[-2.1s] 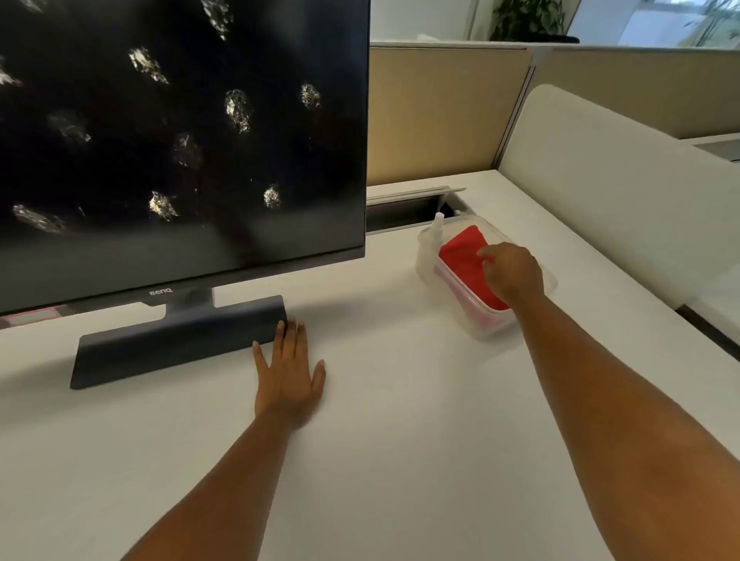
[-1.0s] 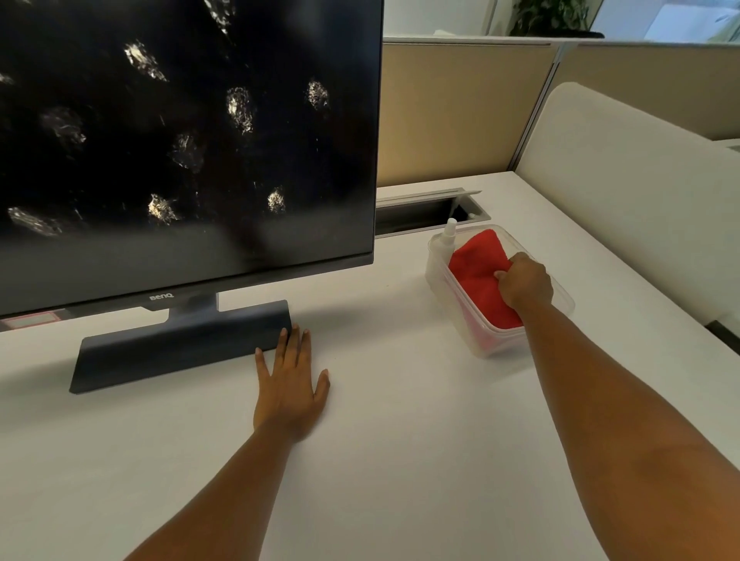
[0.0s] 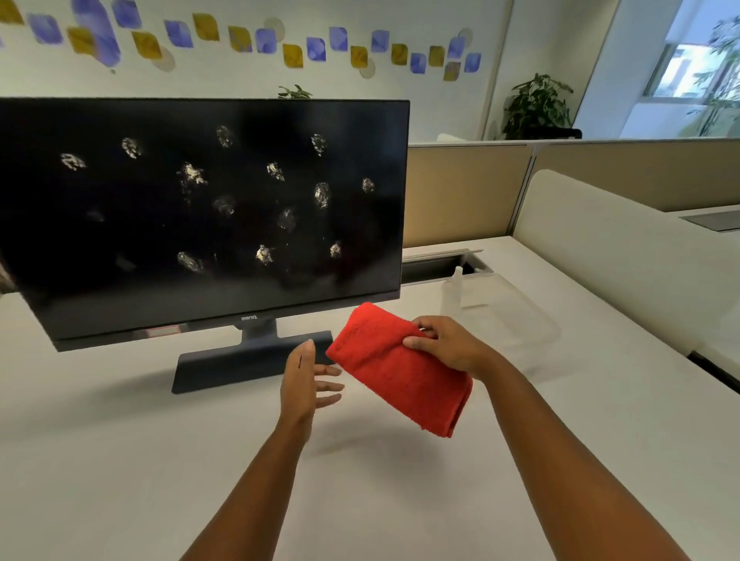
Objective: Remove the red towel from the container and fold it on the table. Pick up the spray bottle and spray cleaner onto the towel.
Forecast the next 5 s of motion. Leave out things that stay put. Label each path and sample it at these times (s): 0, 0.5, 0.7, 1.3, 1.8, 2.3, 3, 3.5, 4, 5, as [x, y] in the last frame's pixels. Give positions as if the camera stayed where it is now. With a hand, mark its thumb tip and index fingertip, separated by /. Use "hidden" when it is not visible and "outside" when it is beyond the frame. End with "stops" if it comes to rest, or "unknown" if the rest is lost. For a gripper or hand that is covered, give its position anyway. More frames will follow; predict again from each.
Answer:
red towel: [400, 368] [347, 421] [319, 410] [294, 334] [315, 434] [314, 430] [319, 434] stops
small white spray bottle: [452, 293] [452, 293] [452, 293] [452, 293] [452, 293] [452, 293] [452, 293] [448, 294] [461, 258] [288, 359]
left hand: [319, 345]/[316, 344] [301, 364]/[304, 361] [292, 350]/[291, 351] [242, 319]/[233, 317] [272, 421]/[271, 421] [312, 426]/[296, 390] [309, 419]/[290, 381] [310, 418]/[291, 380] [312, 416]/[293, 381] [304, 381]/[297, 358]
right hand: [397, 336]/[395, 332] [308, 413]/[337, 367] [313, 421]/[334, 366] [344, 312]/[337, 303] [348, 432]/[346, 428] [323, 425]/[334, 384] [457, 288]/[461, 282] [456, 270]/[461, 274] [475, 234]/[478, 227] [278, 356]/[284, 329]

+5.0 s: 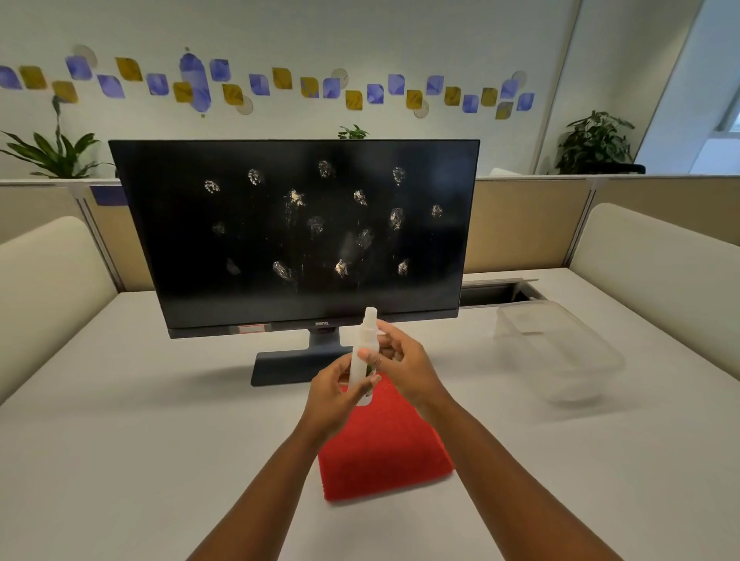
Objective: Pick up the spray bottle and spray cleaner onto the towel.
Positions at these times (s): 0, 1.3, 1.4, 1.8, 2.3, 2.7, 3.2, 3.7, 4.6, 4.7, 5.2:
small white spray bottle: [364, 356] [385, 379] [384, 381] [381, 389] [379, 401] [377, 400] [374, 399] [410, 429] [427, 391] [421, 391] [428, 383]
left hand: [379, 377]/[373, 356] [347, 465]/[337, 414] [348, 464]/[338, 413] [347, 463]/[338, 413] [347, 463]/[329, 407] [347, 464]/[327, 406] [347, 464]/[321, 403] [346, 466]/[327, 405] stops
right hand: [359, 351]/[363, 330] [385, 349]/[350, 351] [382, 352]/[348, 351] [379, 356]/[359, 356] [379, 397]/[365, 367] [379, 400]/[365, 368] [374, 404]/[360, 374] [409, 420]/[391, 395] [413, 390]/[413, 360] [411, 392]/[408, 359] [415, 385]/[428, 351]

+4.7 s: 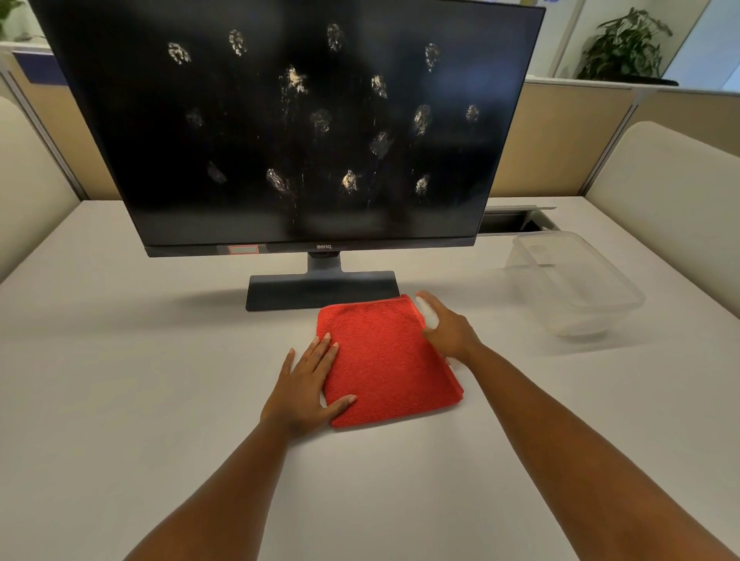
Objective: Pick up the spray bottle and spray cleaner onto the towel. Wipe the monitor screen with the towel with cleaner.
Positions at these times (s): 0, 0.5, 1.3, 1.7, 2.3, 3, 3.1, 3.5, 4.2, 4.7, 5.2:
red towel: [385, 361] [385, 361] [385, 361] [385, 361] [385, 361] [383, 367] [383, 369] [364, 367] [356, 346] [364, 185] [270, 71]
small white spray bottle: [432, 323] [440, 315] [478, 277] stops
left hand: [357, 394]/[335, 337] [356, 396]/[332, 335] [355, 392]/[331, 334] [356, 390]/[333, 335] [351, 394]/[331, 333] [354, 392]/[332, 337] [344, 389]/[326, 334] [311, 363]/[299, 326] [303, 363]/[296, 326] [229, 216]/[210, 166] [95, 15]/outside
right hand: [422, 324]/[419, 289] [427, 317]/[442, 281] [465, 274]/[490, 253] [458, 272]/[489, 255] [436, 303]/[472, 292] [400, 344]/[432, 328] [393, 343]/[414, 339] [385, 343]/[398, 337] [364, 324]/[366, 316] [363, 157]/[375, 147] [197, 69]/[238, 20]

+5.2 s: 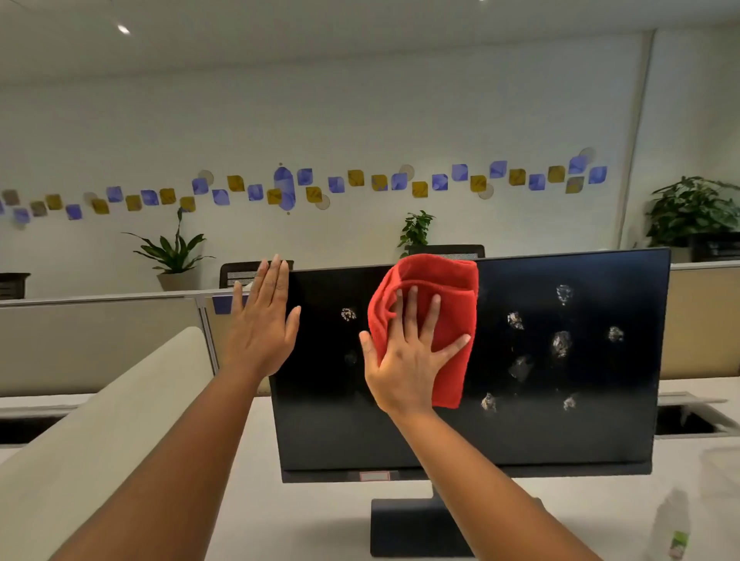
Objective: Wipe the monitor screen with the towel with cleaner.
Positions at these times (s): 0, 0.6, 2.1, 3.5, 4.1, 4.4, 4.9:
red towel: [425, 327] [356, 338] [323, 456] [397, 313] [494, 310] [574, 312] [450, 327]
left hand: [299, 302]/[279, 259] [302, 302]/[283, 263] [276, 286]/[285, 265] [309, 275]/[310, 259] [358, 273]/[364, 256] [355, 268]/[366, 259] [359, 273]/[364, 261]
right hand: [365, 330]/[398, 291] [317, 354]/[324, 310] [318, 486]/[287, 457] [356, 318]/[363, 270] [459, 301]/[472, 257] [540, 287]/[568, 262] [402, 334]/[412, 286]

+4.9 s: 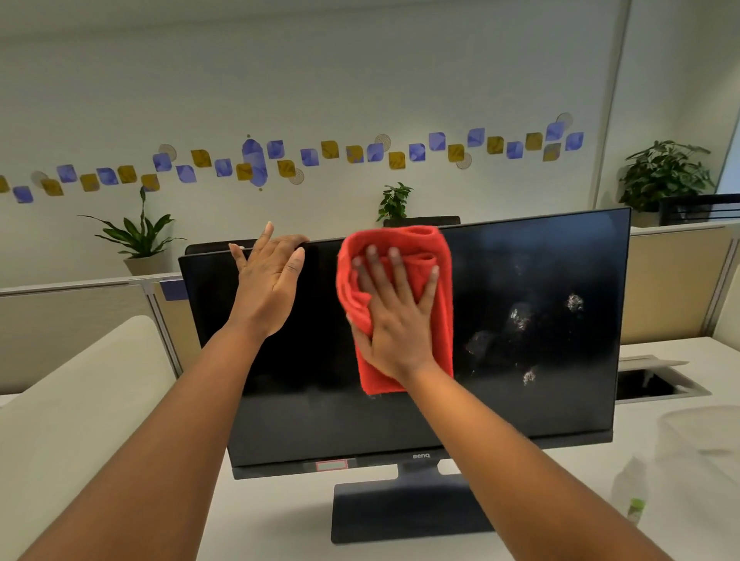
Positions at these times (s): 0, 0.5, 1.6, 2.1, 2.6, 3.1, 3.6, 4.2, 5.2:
red towel: [398, 307] [456, 323] [377, 369] [363, 451] [443, 459] [489, 361] [451, 396] [535, 348] [537, 351]
left hand: [294, 249]/[306, 236] [295, 248]/[305, 235] [304, 256]/[304, 239] [303, 256]/[302, 238] [305, 258]/[300, 238] [401, 236]/[391, 204] [437, 242]/[429, 222] [443, 242]/[434, 217] [446, 242]/[435, 217]
right hand: [352, 316]/[360, 262] [416, 316]/[431, 270] [340, 382]/[325, 338] [350, 485]/[316, 455] [441, 491]/[401, 468] [462, 347]/[465, 313] [417, 399]/[415, 358] [486, 327]/[518, 290] [494, 329]/[501, 290]

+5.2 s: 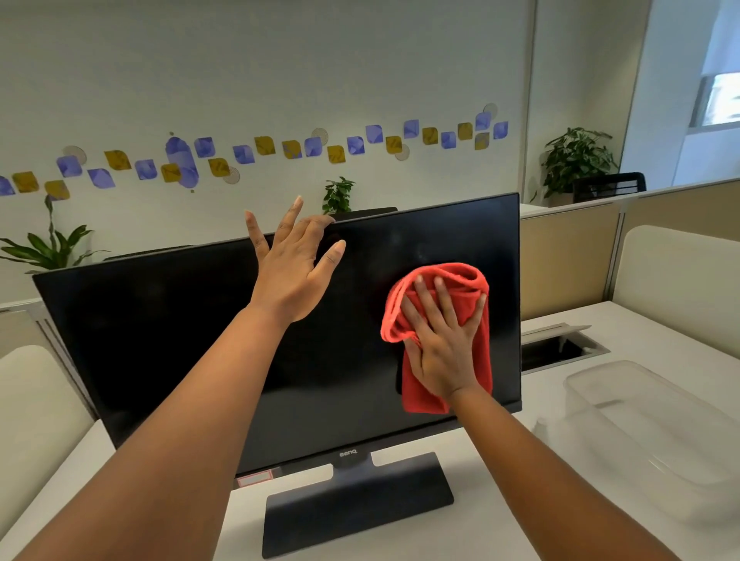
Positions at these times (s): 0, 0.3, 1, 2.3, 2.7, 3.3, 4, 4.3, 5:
red towel: [441, 334] [431, 268] [481, 353] [492, 258] [492, 346] [466, 417] [388, 402] [480, 351] [449, 245]
left hand: [337, 235]/[332, 211] [338, 238]/[330, 210] [343, 242]/[330, 212] [359, 255]/[331, 204] [360, 260]/[330, 204] [355, 259]/[329, 210] [347, 251]/[327, 209] stops
right hand: [401, 318]/[404, 279] [392, 255]/[397, 215] [464, 312]/[496, 293] [468, 228]/[490, 195] [479, 319]/[507, 298] [464, 373]/[502, 368] [353, 416]/[348, 377] [455, 323]/[477, 290] [404, 214]/[415, 199]

